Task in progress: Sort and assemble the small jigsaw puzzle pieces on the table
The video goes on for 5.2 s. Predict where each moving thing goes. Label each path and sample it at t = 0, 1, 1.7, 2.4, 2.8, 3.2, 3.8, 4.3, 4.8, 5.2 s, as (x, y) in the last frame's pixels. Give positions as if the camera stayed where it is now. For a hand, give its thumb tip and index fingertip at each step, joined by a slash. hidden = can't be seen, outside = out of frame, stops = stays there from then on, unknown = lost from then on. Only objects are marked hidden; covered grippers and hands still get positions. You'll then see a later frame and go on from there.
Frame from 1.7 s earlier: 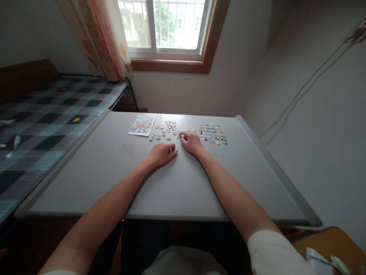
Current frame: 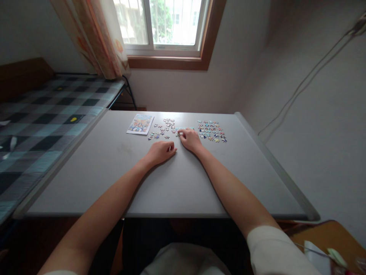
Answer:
right hand: (182, 135)/(177, 133) (181, 136)/(177, 133) (181, 135)/(177, 133) (181, 135)/(177, 133) (182, 135)/(177, 133) (182, 135)/(178, 132) (183, 132)/(179, 131) (188, 129)/(183, 128) stops

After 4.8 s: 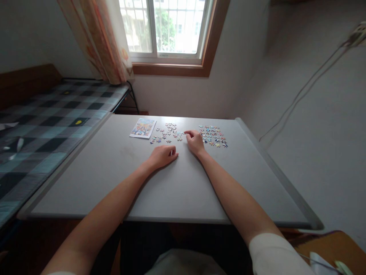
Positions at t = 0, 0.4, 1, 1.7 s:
left hand: (178, 154)/(173, 156) (177, 154)/(173, 156) (172, 147)/(172, 145) (172, 148)/(171, 142)

